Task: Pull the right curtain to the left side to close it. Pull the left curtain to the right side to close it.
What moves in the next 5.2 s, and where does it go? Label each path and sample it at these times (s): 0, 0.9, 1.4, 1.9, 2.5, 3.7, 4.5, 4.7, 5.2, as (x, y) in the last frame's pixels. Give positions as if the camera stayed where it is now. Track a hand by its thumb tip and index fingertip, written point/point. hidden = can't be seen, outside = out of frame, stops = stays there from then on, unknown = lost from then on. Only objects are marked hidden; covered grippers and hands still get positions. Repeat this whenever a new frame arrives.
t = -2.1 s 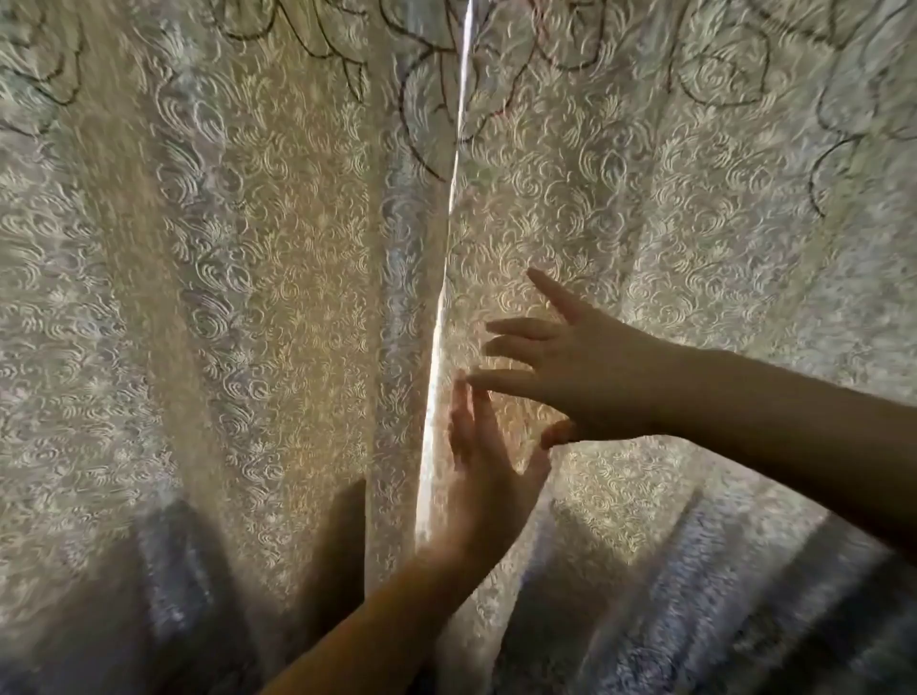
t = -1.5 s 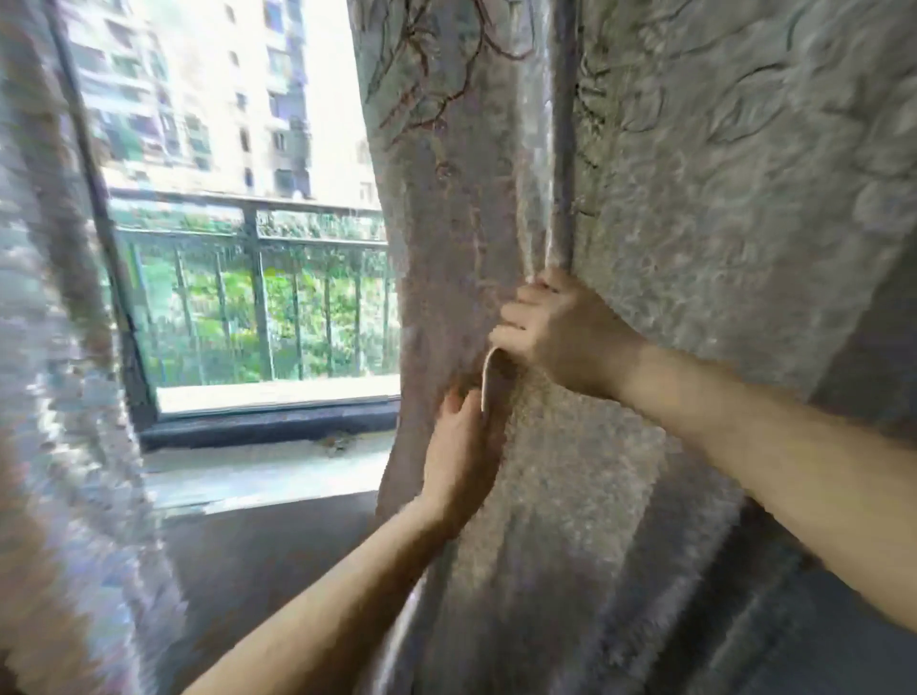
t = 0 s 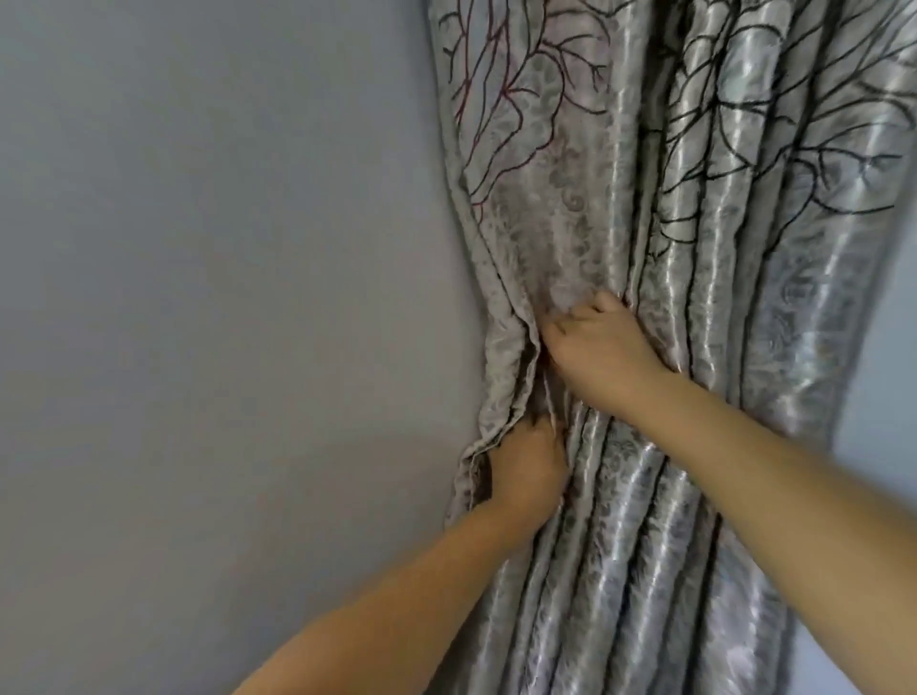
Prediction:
silver curtain with branch pattern: (659, 330) (471, 432) hidden hidden hidden hidden hidden hidden hidden
left hand: (544, 428)/(545, 440) outside unknown
right hand: (592, 375)/(571, 324) (327, 620)/(303, 563) outside unknown

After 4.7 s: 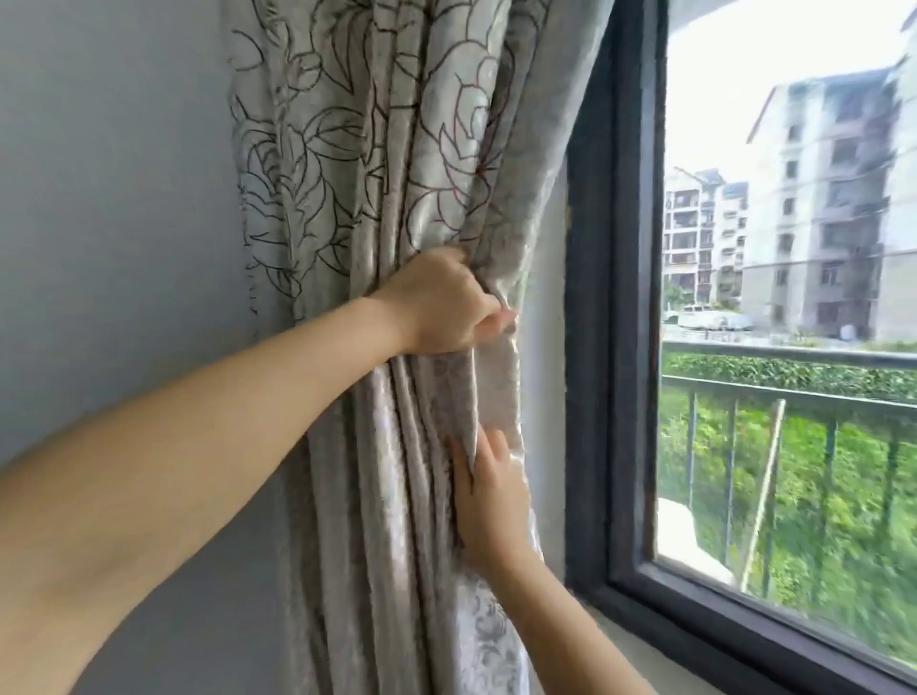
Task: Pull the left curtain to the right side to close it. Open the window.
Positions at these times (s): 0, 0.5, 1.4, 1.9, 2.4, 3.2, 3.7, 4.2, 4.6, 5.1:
silver curtain with flower pattern: (394, 358) (307, 311) (235, 330) (328, 441) (380, 598) (380, 598) hidden hidden hidden hidden
left hand: (506, 310)/(463, 319) (358, 292)/(336, 305) (339, 316)/(324, 329) (401, 518)/(403, 520) outside outside outside outside outside outside
right hand: (466, 453)/(449, 419) (342, 387)/(343, 369) (318, 396)/(331, 369) (448, 655)/(479, 629) outside unknown

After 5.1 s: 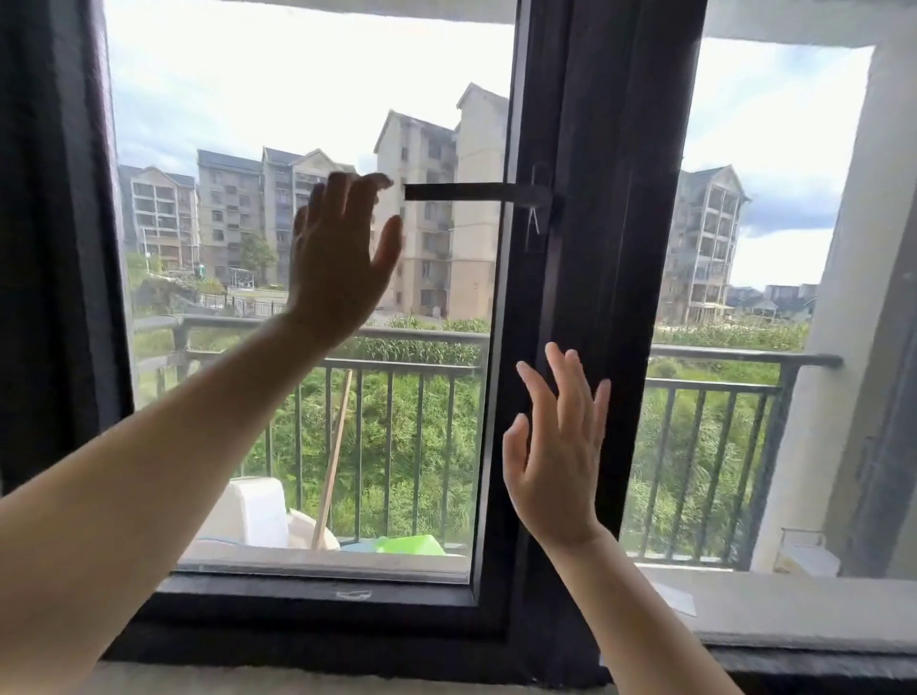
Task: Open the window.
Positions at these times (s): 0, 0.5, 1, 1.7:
black-framed casement window with handle: (315, 294) (305, 299) (302, 322) (293, 299)
left hand: (393, 214)/(379, 186) (399, 349)/(403, 293) (402, 337)/(406, 289) (394, 318)/(395, 284)
right hand: (523, 412)/(525, 363) (423, 407)/(445, 362) (419, 375)/(438, 337) (391, 342)/(400, 318)

